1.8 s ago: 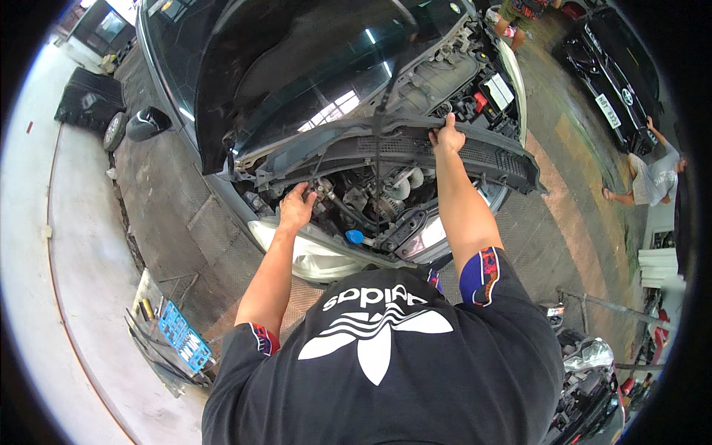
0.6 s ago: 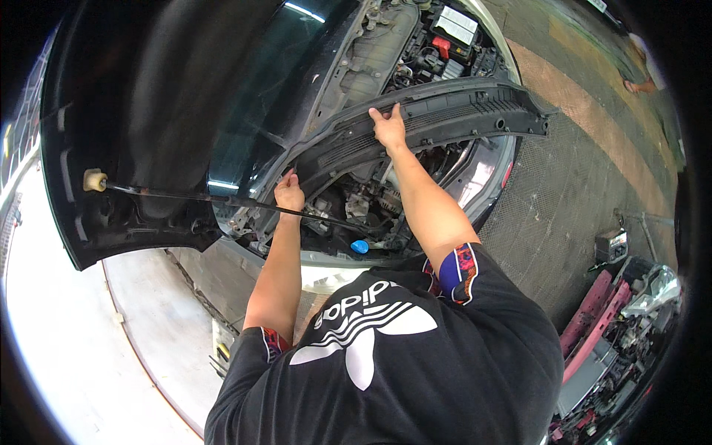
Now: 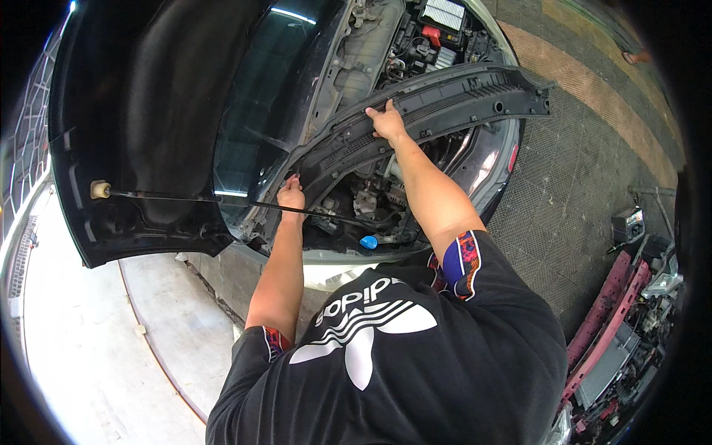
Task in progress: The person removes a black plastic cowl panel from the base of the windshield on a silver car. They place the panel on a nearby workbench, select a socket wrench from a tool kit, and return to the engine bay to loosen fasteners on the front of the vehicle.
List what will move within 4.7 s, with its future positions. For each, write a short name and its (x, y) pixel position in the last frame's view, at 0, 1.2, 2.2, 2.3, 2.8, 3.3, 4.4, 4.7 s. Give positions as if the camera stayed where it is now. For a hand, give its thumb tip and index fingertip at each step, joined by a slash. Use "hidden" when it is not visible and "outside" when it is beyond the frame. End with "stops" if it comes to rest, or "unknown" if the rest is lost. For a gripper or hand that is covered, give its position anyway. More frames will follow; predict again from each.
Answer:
black plastic cowl panel: (389, 120) (398, 117) (407, 116) (405, 116) (394, 118) (398, 120) (403, 109) (401, 112)
left hand: (296, 179)/(298, 177) (319, 162)/(317, 163) (321, 162)/(320, 167) (318, 163)/(323, 171) (319, 164)/(321, 169) (324, 169)/(324, 175) (323, 205)/(305, 187) (303, 222)/(286, 209)
right hand: (368, 109)/(393, 101) (317, 154)/(335, 156) (319, 156)/(333, 157) (317, 154)/(331, 155) (320, 155)/(328, 161) (323, 157)/(331, 162) (339, 112)/(352, 128) (404, 145)/(407, 157)

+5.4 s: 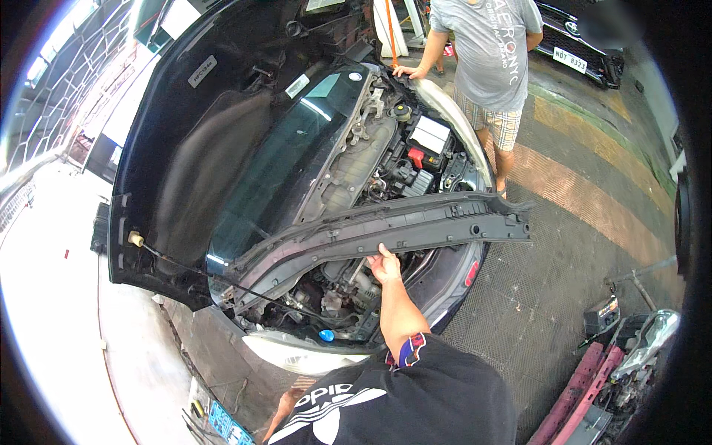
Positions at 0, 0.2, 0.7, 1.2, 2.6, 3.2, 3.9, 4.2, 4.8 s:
black plastic cowl panel: (378, 228) (383, 239) (450, 243) (510, 278) outside outside outside outside outside
left hand: (305, 394)/(300, 391) (305, 409)/(300, 406) (320, 426)/(317, 423) (340, 430)/(337, 424) outside outside outside outside outside
right hand: (380, 244)/(380, 238) (394, 255)/(395, 248) (492, 252)/(490, 246) (564, 264)/(561, 256) outside outside outside/(250, 442) (291, 443)/(302, 441) outside/(291, 439)

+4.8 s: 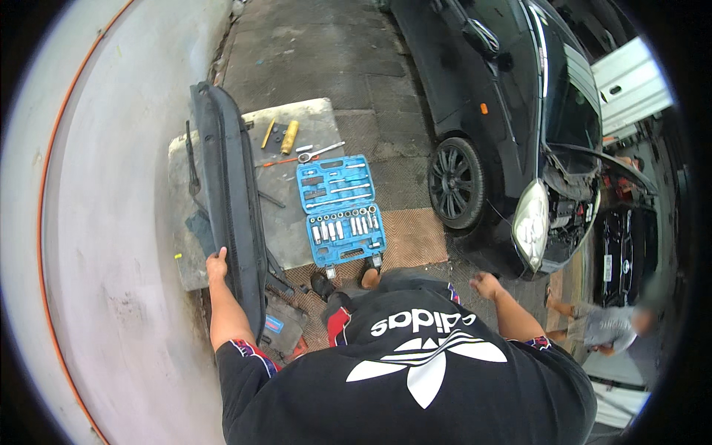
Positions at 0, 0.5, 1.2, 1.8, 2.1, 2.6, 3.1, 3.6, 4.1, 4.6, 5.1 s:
black plastic cowl panel: (231, 206) (234, 202) (251, 186) stops
chrome ratchet handle: (322, 151) (322, 151) (322, 151) (322, 151) (322, 151) (322, 151) (322, 151) (317, 153) (389, 172) (509, 267) (541, 333)
short chrome extension bar: (349, 187) (349, 187) (346, 190) (340, 218) (346, 254) (342, 249) (349, 242) (356, 234) (360, 217) (469, 243) (530, 314)
chrome deep socket: (304, 148) (304, 148) (304, 148) (304, 148) (299, 152) (348, 236) (345, 230) (345, 230) (345, 230) hidden hidden
slim chrome deep socket: (354, 226) (354, 226) (354, 226) (354, 226) (354, 226) (354, 226) (354, 226) (352, 226) (354, 202) (458, 198) (525, 275)
left hand: (223, 248)/(217, 255) (237, 261)/(224, 264) (346, 207)/(330, 204) (331, 211)/(335, 215) (338, 247)/(340, 251) (342, 248)/(341, 253) (367, 235)/(360, 224) (365, 237)/(358, 234) (347, 205)/(352, 210) (457, 204)/(468, 210) (521, 276)/(526, 286)
right hand: (471, 282)/(476, 276) (386, 196)/(386, 191) (364, 193)/(365, 192) (316, 155)/(316, 150) (304, 154)/(304, 150) (347, 239)/(352, 244) (373, 168)/(374, 169) (322, 156)/(317, 152) (383, 169)/(368, 178) (503, 267)/(486, 266) (535, 332)/(528, 327)

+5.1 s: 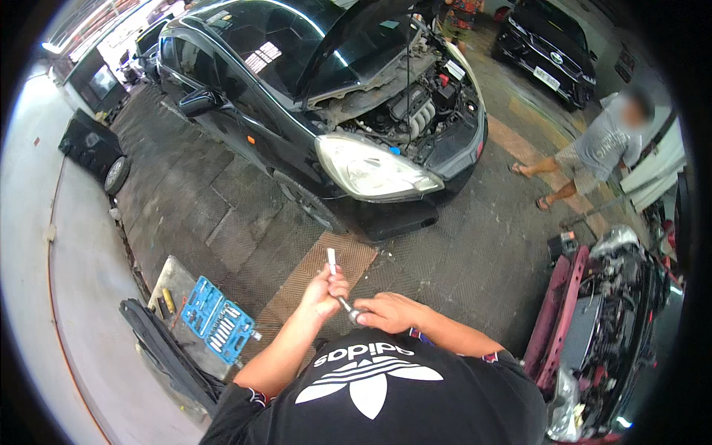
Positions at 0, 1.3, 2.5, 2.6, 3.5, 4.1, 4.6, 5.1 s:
chrome ratchet handle: (367, 317) (508, 134) (531, 148) (530, 148) (533, 145) (507, 137) (482, 160) (340, 210)
short chrome extension bar: (344, 304) (489, 142) (512, 145) (511, 145) (519, 147) (488, 160) (467, 197) (341, 245)
slim chrome deep socket: (332, 259) (475, 124) (493, 137) (498, 141) (505, 146) (478, 184) (465, 232) hidden
left hand: (328, 265)/(337, 270) (470, 130)/(479, 130) (495, 128)/(495, 135) (499, 132)/(500, 140) (505, 138)/(511, 146) (483, 177)/(478, 181) (476, 228)/(463, 232) (349, 267)/(345, 267)
right hand: (360, 320)/(361, 315) (505, 138)/(493, 150) (524, 149)/(519, 152) (523, 150)/(519, 152) (530, 151)/(522, 152) (497, 148)/(493, 152) (458, 173)/(461, 190) (325, 214)/(337, 228)

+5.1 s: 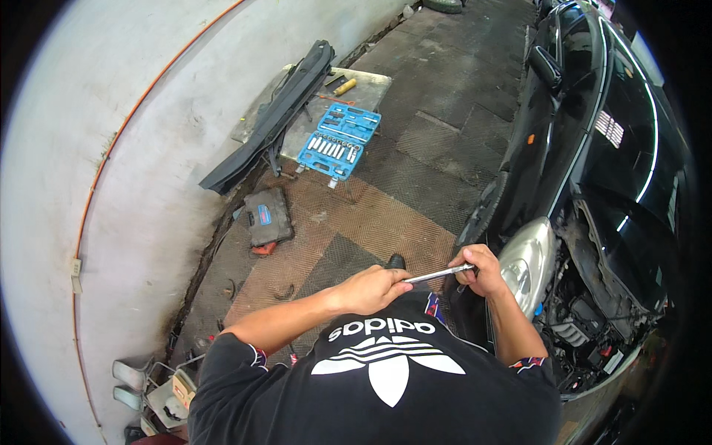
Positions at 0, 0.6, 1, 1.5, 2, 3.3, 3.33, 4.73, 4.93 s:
chrome ratchet handle: (472, 274) (435, 198) hidden hidden hidden (325, 374) (330, 376) hidden hidden
short chrome extension bar: (434, 275) (405, 182) (429, 317) (405, 322) (380, 326) (357, 357) (362, 358) (389, 429) (405, 443)
long chrome extension bar: (342, 136) (342, 136) (342, 136) (341, 131) (343, 139) (353, 122) (354, 121) (531, 367) (540, 365)
left hand: (410, 287)/(410, 281) (383, 176)/(388, 181) (349, 143)/(348, 138) (361, 148)/(365, 142) (370, 152)/(370, 153) (367, 143)/(365, 141) (369, 145)/(367, 143) (522, 343)/(519, 354) (531, 347)/(528, 350)
right hand: (468, 252)/(453, 267) (434, 174)/(431, 185) (445, 337)/(434, 347) (372, 385)/(358, 389) (384, 351)/(370, 353) (360, 375)/(351, 375) (363, 376)/(353, 376) (384, 438)/(380, 436) outside

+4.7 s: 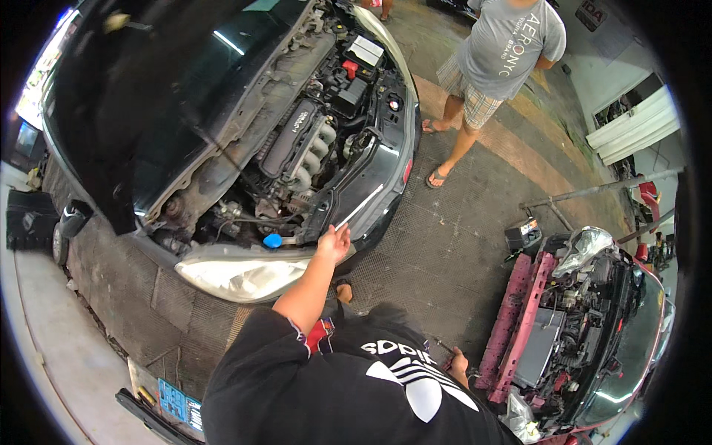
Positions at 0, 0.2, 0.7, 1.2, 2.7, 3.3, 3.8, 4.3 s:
chrome ratchet handle: hidden hidden hidden (500, 223) hidden (485, 198) (411, 252) (292, 404)
short chrome extension bar: (443, 345) (461, 323) (488, 261) (480, 209) (491, 234) (446, 195) (382, 273) (291, 428)
long chrome extension bar: (356, 209) (358, 187) (353, 188) (361, 191) (362, 144) (402, 147) (354, 303) (305, 429)
left hand: (329, 226)/(343, 224) (337, 205)/(343, 203) (335, 204)/(344, 201) (348, 199)/(355, 200) (349, 133)/(344, 139) (409, 150)/(402, 159) (390, 284)/(380, 289) (280, 424)/(287, 420)
right hand: (454, 348)/(451, 353) (471, 333)/(469, 337) (495, 263)/(496, 270) (494, 208)/(496, 213) (503, 235)/(504, 239) (468, 189)/(468, 190) (387, 240)/(379, 252) (263, 408)/(264, 406)

